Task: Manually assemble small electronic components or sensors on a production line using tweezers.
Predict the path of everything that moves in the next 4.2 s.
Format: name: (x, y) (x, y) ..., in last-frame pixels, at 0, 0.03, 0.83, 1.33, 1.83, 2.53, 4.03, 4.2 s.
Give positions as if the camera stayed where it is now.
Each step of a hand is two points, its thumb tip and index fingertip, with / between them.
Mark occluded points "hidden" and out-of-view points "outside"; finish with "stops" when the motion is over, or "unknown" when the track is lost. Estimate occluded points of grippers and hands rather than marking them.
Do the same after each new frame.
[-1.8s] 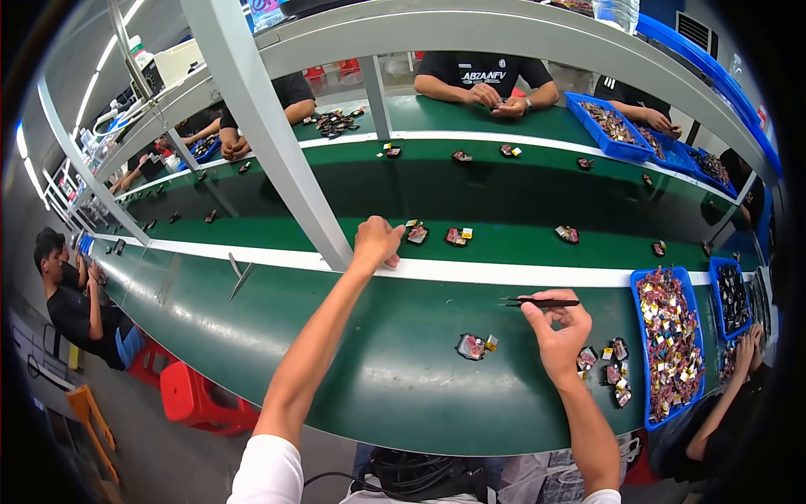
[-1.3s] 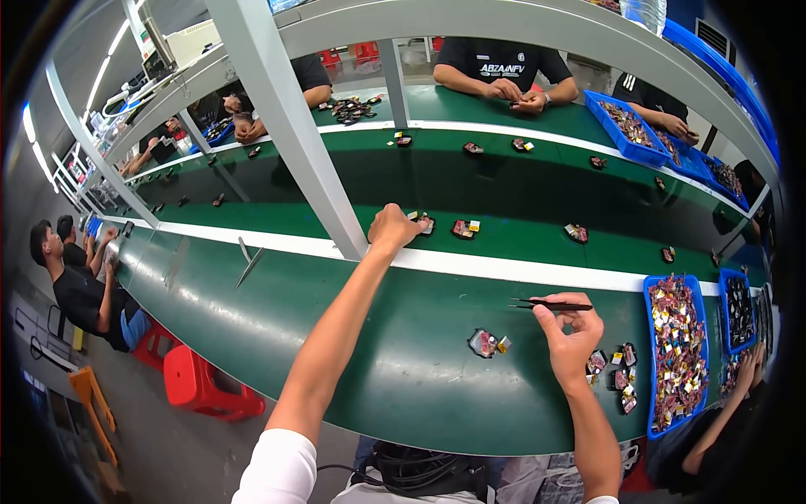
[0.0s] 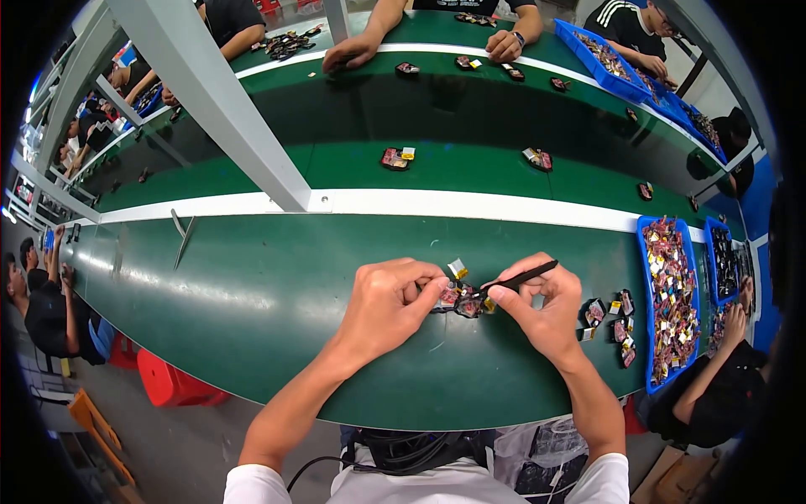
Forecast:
black tweezers: (519, 278) (519, 279) (517, 277) (524, 288) (519, 295) (516, 301) (507, 315) (527, 280)
small black module with battery: (447, 294) (448, 294) (459, 296) (471, 284) (468, 285) (461, 286) (470, 283) (462, 211)
left hand: (439, 283)/(440, 275) (440, 283)/(440, 276) (451, 287)/(453, 280) (450, 281)/(462, 270) (447, 279)/(460, 272) (448, 284)/(456, 273) (456, 273)/(458, 267) (453, 202)/(453, 202)
right hand: (494, 288)/(506, 276) (494, 289)/(505, 277) (495, 290)/(505, 281) (498, 294)/(508, 285) (491, 299)/(502, 295) (487, 305)/(499, 300) (486, 308)/(493, 310) (511, 279)/(525, 274)

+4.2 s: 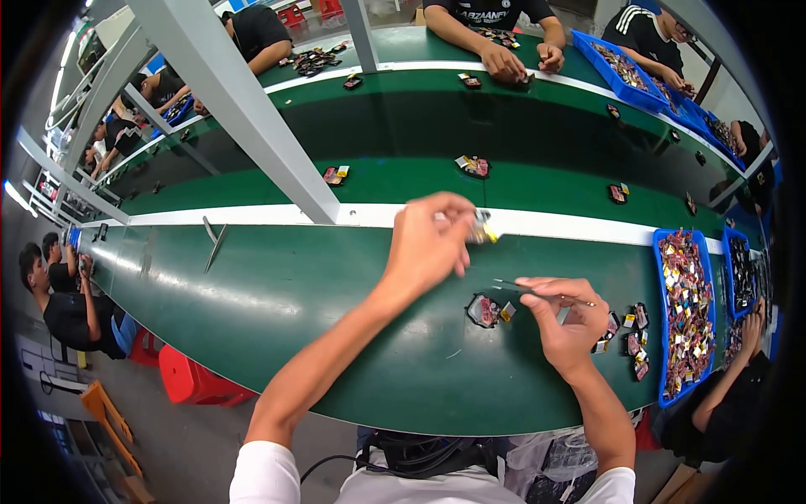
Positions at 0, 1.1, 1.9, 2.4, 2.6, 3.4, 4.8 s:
black tweezers: (542, 292) (540, 279) (541, 282) (524, 299) (523, 296) (526, 289) (528, 306)
small black module with battery: (479, 227) (316, 156) stops
small black module with battery: (474, 166) (448, 157) (460, 289) (472, 294) (473, 295) (478, 294) (481, 295)
left hand: (472, 217)/(472, 217) (442, 155)/(434, 177) (454, 273)/(454, 275) (464, 284)/(463, 279) (465, 286)/(466, 279) (473, 294)/(475, 279) (469, 287)/(480, 276)
right hand: (526, 292)/(539, 287) (520, 282)/(530, 273) (520, 289)/(530, 280) (501, 304)/(512, 293) (501, 303)/(510, 293) (508, 294)/(517, 289) (505, 308)/(516, 301)

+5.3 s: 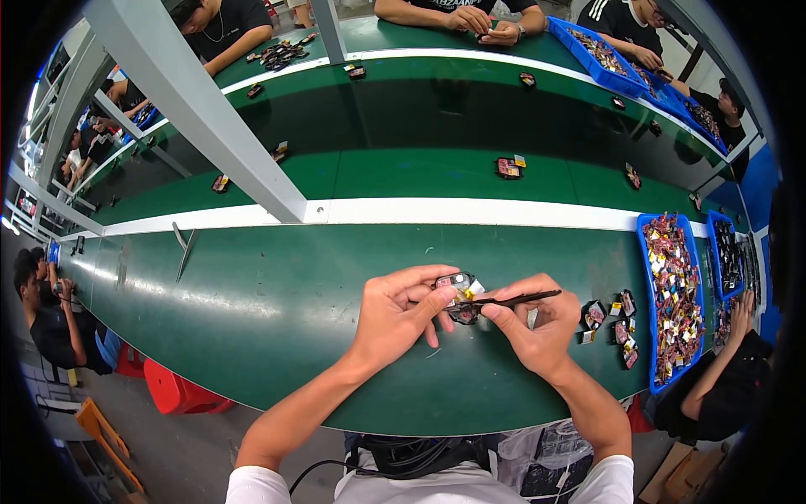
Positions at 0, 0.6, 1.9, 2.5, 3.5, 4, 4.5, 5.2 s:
black tweezers: (513, 300) (511, 315) (534, 255) (517, 288) (514, 281) (513, 281) (515, 293) (513, 298)
small black module with battery: (456, 289) (458, 292) (292, 160) stops
small black module with battery: (509, 168) (509, 168) (466, 168) (465, 289) (466, 283) (465, 282) (472, 288) (471, 289)
left hand: (450, 290)/(456, 271) (452, 294)/(457, 276) (457, 159)/(443, 159) (453, 278)/(447, 274) (459, 281)/(457, 276) (457, 282)/(456, 271) (456, 277)/(466, 271) (457, 283)/(466, 268)
right hand: (487, 303)/(500, 294) (484, 312)/(495, 313) (517, 260)/(518, 248) (497, 291)/(504, 282) (497, 285)/(504, 279) (497, 287)/(503, 280) (493, 296)/(500, 289) (489, 300)/(496, 294)

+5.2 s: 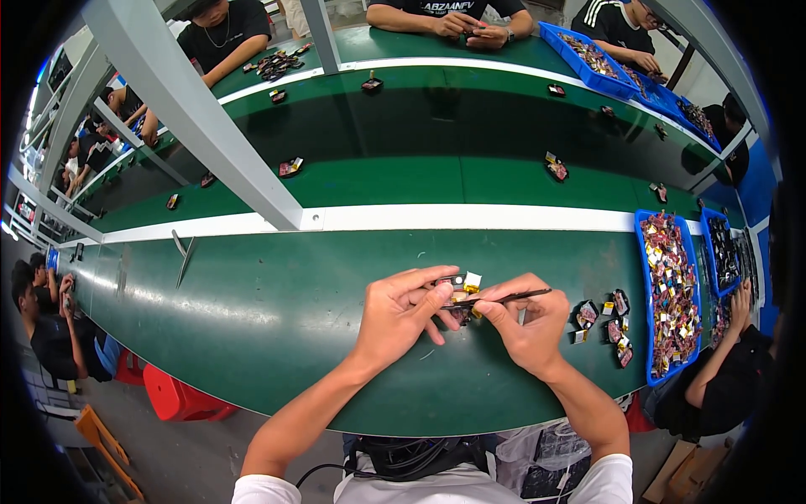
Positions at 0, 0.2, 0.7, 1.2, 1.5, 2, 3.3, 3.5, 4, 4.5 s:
black tweezers: (504, 299) (503, 304) (505, 299) (502, 317) (491, 326) (532, 253) (509, 287) stops
small black module with battery: (460, 318) (460, 318) (460, 318) (460, 318) (460, 318) (460, 318) (445, 291) stops
small black module with battery: (457, 289) (457, 289) (456, 287) (456, 289) (460, 292) (374, 151) stops
left hand: (447, 285)/(457, 270) (446, 285)/(455, 270) (444, 283)/(454, 269) (448, 287)/(456, 274) (449, 284)/(453, 276) (388, 132)/(367, 134) (446, 279)/(443, 276) (443, 278)/(440, 275) (450, 283)/(448, 274) (448, 282)/(445, 275)
right hand: (480, 301)/(487, 295) (478, 304)/(485, 298) (481, 303)/(490, 295) (479, 313)/(484, 313) (478, 314)/(475, 319) (512, 255)/(520, 246) (485, 295)/(492, 288) stops

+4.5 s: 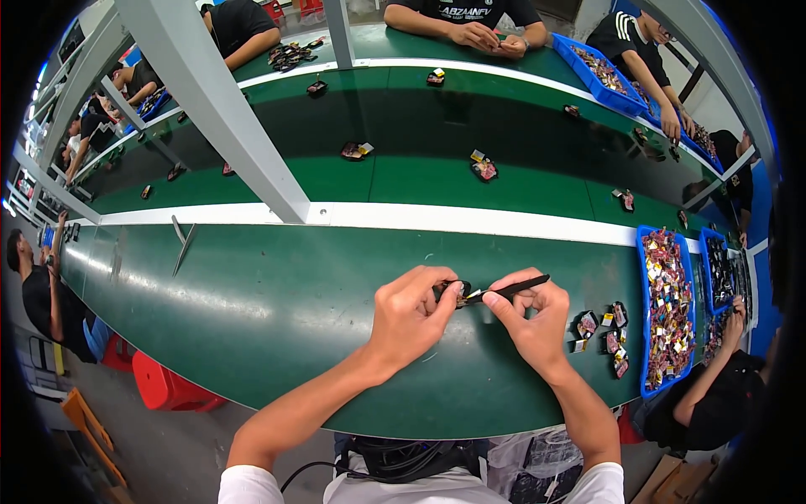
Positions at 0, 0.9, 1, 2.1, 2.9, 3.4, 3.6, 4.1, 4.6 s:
black tweezers: (510, 290) (513, 285) (513, 285) (512, 302) (511, 305) (513, 299) (515, 295) (511, 306) (510, 311)
right hand: (490, 295)/(497, 288) (493, 293)/(500, 287) (494, 292)/(500, 286) (490, 302)/(498, 298) (488, 303)/(495, 300) (489, 300)/(496, 292) (492, 299)/(497, 291) (488, 307)/(498, 302) (487, 309)/(496, 307)

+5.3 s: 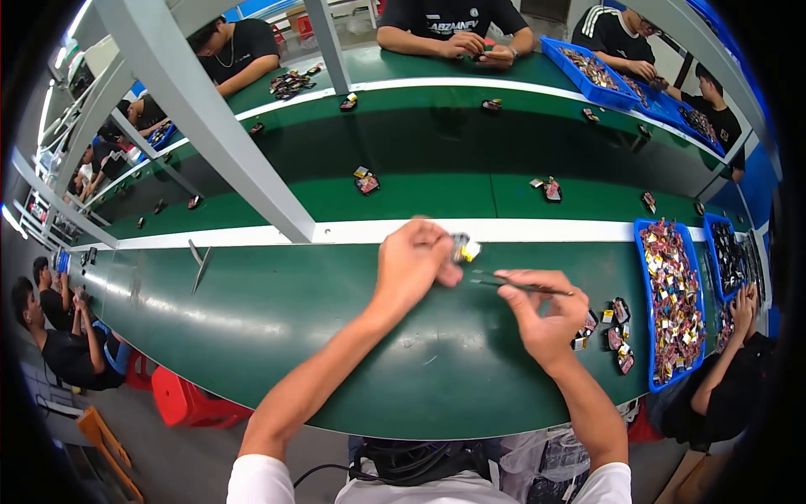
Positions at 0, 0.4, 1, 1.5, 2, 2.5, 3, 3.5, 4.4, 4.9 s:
black tweezers: (526, 286) (519, 277) (510, 281) (516, 277) (500, 298) (496, 302) (502, 289) (502, 291) (504, 303) (502, 305)
small black module with battery: (461, 248) (427, 185) stops
small black module with battery: (366, 183) (358, 178) (350, 174) (428, 287) (432, 294) (430, 294) (432, 295) (434, 294) (441, 306) (442, 305)
left hand: (447, 238)/(447, 234) (378, 162)/(368, 178) (345, 173)/(344, 186) (420, 277)/(420, 276) (436, 287)/(437, 280) (438, 289)/(440, 283) (442, 293)/(444, 285) (442, 294)/(443, 283) (447, 298)/(458, 295) (450, 300)/(459, 291)
right hand: (500, 287)/(509, 280) (501, 277)/(508, 270) (489, 283)/(496, 273) (496, 284)/(504, 275) (483, 304)/(491, 295) (478, 306)/(486, 296) (487, 297)/(491, 290) (486, 296)/(488, 294) (479, 309)/(485, 305) (479, 310)/(486, 304)

